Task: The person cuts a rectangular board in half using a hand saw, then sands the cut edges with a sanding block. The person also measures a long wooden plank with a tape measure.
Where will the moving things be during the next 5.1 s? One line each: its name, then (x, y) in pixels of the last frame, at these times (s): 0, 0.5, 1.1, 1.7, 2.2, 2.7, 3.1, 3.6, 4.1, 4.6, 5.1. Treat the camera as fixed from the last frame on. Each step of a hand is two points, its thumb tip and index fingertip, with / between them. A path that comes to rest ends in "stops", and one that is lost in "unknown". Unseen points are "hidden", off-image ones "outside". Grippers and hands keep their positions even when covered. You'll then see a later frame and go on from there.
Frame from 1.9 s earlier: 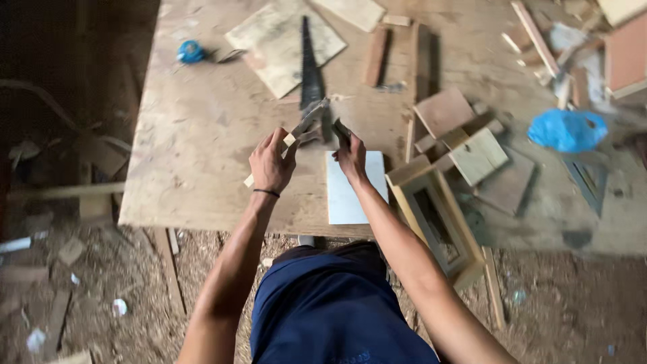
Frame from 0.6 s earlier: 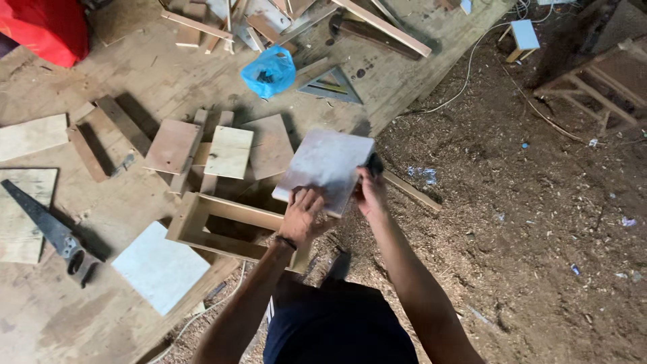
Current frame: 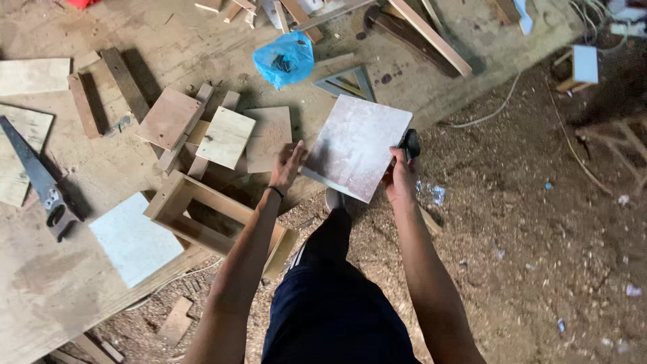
white-faced rectangular board: (357, 148) (336, 112) (347, 57) (371, 60) (385, 48) (373, 72) (384, 79) (388, 81) (382, 72) (373, 75) (337, 112)
dark folded sandpaper block: (409, 145) (379, 89) (358, 58) (403, 14) (413, 48) (415, 40) (416, 67) (422, 60) (411, 66) (395, 63) (360, 87)
left hand: (302, 147)/(301, 144) (318, 119)/(309, 131) (339, 76)/(362, 79) (386, 82)/(398, 82) (395, 62)/(415, 52) (390, 79)/(409, 73) (383, 89)/(404, 83) (384, 84)/(373, 96) (373, 89)/(374, 95) (364, 93)/(367, 94) (330, 130)/(332, 132)
right hand: (391, 147)/(397, 146) (366, 99)/(365, 101) (359, 80)/(352, 54) (402, 34)/(388, 25) (419, 44)/(404, 36) (423, 49)/(416, 54) (415, 74)/(414, 72) (423, 64)/(417, 53) (420, 86)/(411, 72) (402, 77)/(394, 69) (374, 100)/(358, 92)

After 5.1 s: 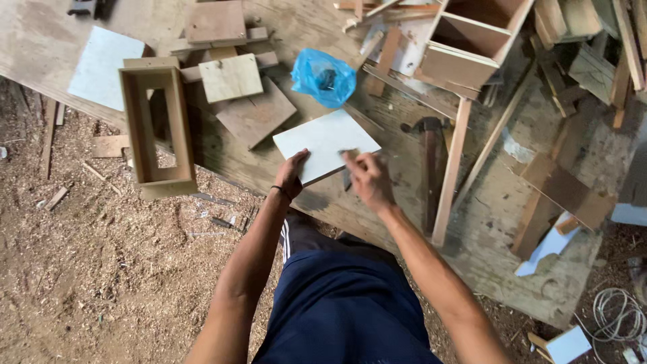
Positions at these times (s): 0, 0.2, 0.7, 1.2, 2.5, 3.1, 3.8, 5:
white-faced rectangular board: (327, 145) (298, 137) (278, 114) (285, 113) (280, 91) stops
dark folded sandpaper block: (350, 156) (346, 149) (317, 136) (303, 131) (299, 114) stops
blue plastic bag of nails: (323, 77) (323, 77) (323, 77) (323, 77) (339, 70) (349, 68) (337, 68) outside
left hand: (305, 150)/(309, 151) (281, 140)/(285, 144) (271, 126)/(270, 126) (261, 122)/(259, 117) (271, 73)/(268, 67) (267, 87)/(260, 71) (257, 89)/(255, 82) (300, 88)/(299, 81)
right hand: (352, 174)/(343, 157) (343, 161)/(338, 145) (311, 140)/(317, 126) (302, 136)/(304, 124) (338, 81)/(341, 71) (348, 88)/(350, 85) (343, 91)/(344, 90) (307, 87)/(309, 88)

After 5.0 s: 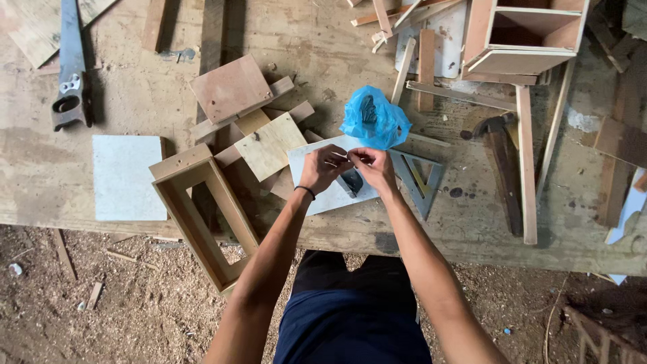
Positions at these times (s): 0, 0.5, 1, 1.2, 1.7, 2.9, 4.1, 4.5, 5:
white-faced rectangular board: (332, 175) (332, 175) (329, 174) (327, 174) (328, 177) (376, 155) (372, 158) stops
dark folded sandpaper block: (351, 181) (350, 176) (379, 166) stops
small metal nail: (347, 157) (297, 159) (287, 160) (286, 160) (294, 161) (360, 125) hidden hidden hidden
left hand: (350, 165)/(345, 156) (301, 157)/(300, 153) (292, 158)/(290, 156) (290, 160)/(289, 159) (299, 160)/(298, 158) (362, 131)/(365, 120) (366, 124)/(375, 122) (363, 122)/(375, 119) (363, 120)/(373, 116)
right hand: (351, 155)/(351, 153) (344, 189)/(350, 163) (375, 171)/(382, 148) (360, 175)/(369, 162) (350, 168)/(364, 150) (384, 157)/(387, 133) (364, 164)/(379, 136) (363, 163)/(381, 132) (361, 154)/(381, 118)

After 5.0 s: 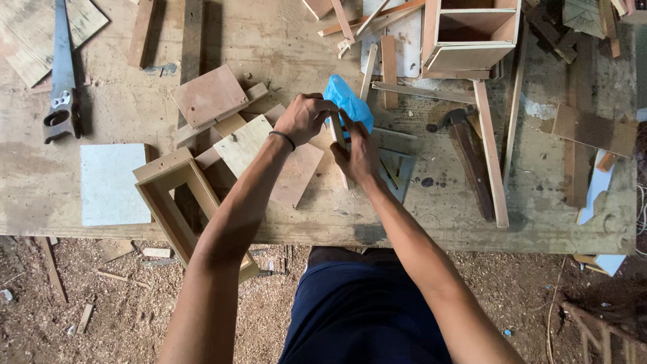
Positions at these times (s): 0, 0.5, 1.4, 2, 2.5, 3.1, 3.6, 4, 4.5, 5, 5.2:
white-faced rectangular board: (339, 146) (340, 147) (339, 145) (342, 144) (334, 144) (309, 161) (316, 174) (312, 189) (139, 293) (34, 303) (9, 269)
dark folded sandpaper block: (361, 168) (361, 168) (361, 168) (361, 168) (361, 168) (361, 168) (368, 168) (357, 176) (210, 223) (115, 235) (92, 214)
small metal nail: hidden hidden hidden hidden hidden (288, 142) (291, 163) (233, 201) (142, 260) (36, 284) (15, 251)
left hand: (330, 112)/(338, 108) (327, 113)/(333, 104) (327, 115)/(323, 95) (319, 107)/(319, 109) (314, 106)/(311, 113) (285, 136)/(278, 143) (296, 160)/(287, 165) (297, 173)/(288, 176) (132, 262)/(137, 261) (15, 281)/(39, 290) (4, 255)/(19, 258)
right hand: (333, 146)/(345, 110) (339, 142)/(341, 107) (336, 143)/(340, 103) (334, 145)/(335, 102) (316, 146)/(330, 107) (373, 171)/(380, 153) (366, 177)/(375, 163) (352, 177)/(360, 168) (210, 224)/(214, 214) (120, 228)/(133, 222) (104, 210)/(117, 205)

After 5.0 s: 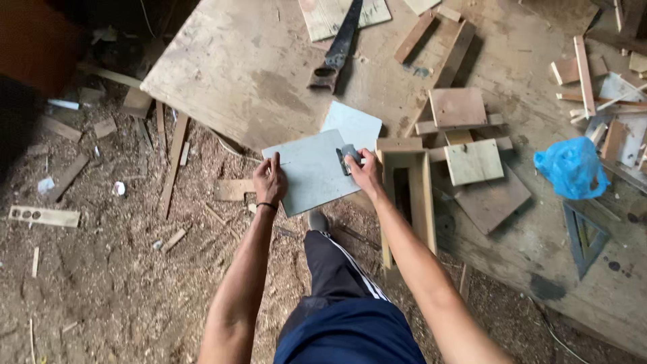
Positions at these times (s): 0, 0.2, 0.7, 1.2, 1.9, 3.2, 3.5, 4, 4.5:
white-faced rectangular board: (311, 172) (305, 138) (286, 53) (276, 7) stops
dark folded sandpaper block: (348, 158) (340, 132) (319, 60) (304, 10) (289, 11) stops
long dark wooden plank: (448, 69) (448, 69) (448, 69) (448, 69) (448, 69) (424, 70) (435, 38) outside (314, 5)
small metal nail: (283, 164) (281, 131) (270, 56) (269, 28) hidden hidden hidden hidden hidden
left hand: (276, 153)/(279, 171) (276, 130)/(275, 139) (268, 53)/(263, 60) (267, 26)/(262, 30) (296, 23)/(291, 24) (413, 93)/(406, 99) (421, 59)/(416, 66) outside/(395, 3) (309, 8)/(309, 20)
right hand: (347, 155)/(355, 157) (340, 136)/(346, 138) (319, 77)/(328, 79) (307, 40)/(314, 38) (320, 41)/(328, 41) (426, 103)/(433, 103) (397, 88)/(429, 82) (399, 42)/(423, 17) (341, 39)/(347, 10)

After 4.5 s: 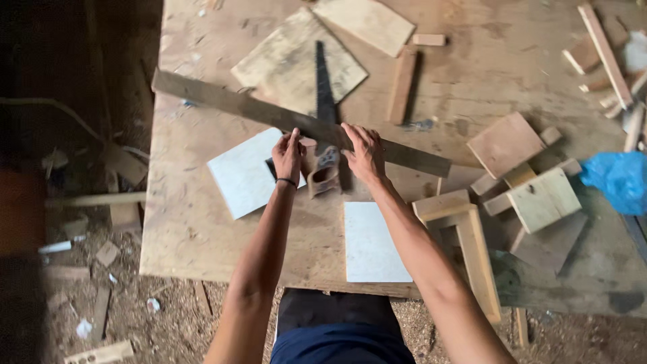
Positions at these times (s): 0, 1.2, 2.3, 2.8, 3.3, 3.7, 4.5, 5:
white-faced rectangular board: (253, 172) (255, 138) stops
long dark wooden plank: (301, 124) (260, 205) (288, 187) (284, 178) (278, 187) stops
blue tape measure: (188, 102) (188, 102) (188, 102) (188, 102) (188, 102) (188, 102) (197, 88) (184, 124)
hand saw: (325, 109) (325, 109) (342, 95) (345, 87) stops
small metal nail: hidden hidden hidden (285, 200) (240, 187) (219, 172) hidden hidden
left hand: (296, 130)/(300, 139) (239, 212)/(237, 225) (273, 192)/(277, 202) (274, 186)/(281, 191) (237, 190)/(232, 183) (219, 174)/(208, 168) (212, 105)/(189, 77) (198, 140)/(181, 121)
right hand: (348, 153)/(346, 125) (254, 181)/(254, 165) (331, 161)/(329, 157) (307, 188)/(307, 167) (254, 187)/(256, 184) (224, 167)/(227, 166) (232, 133)/(234, 127) (200, 122)/(210, 114)

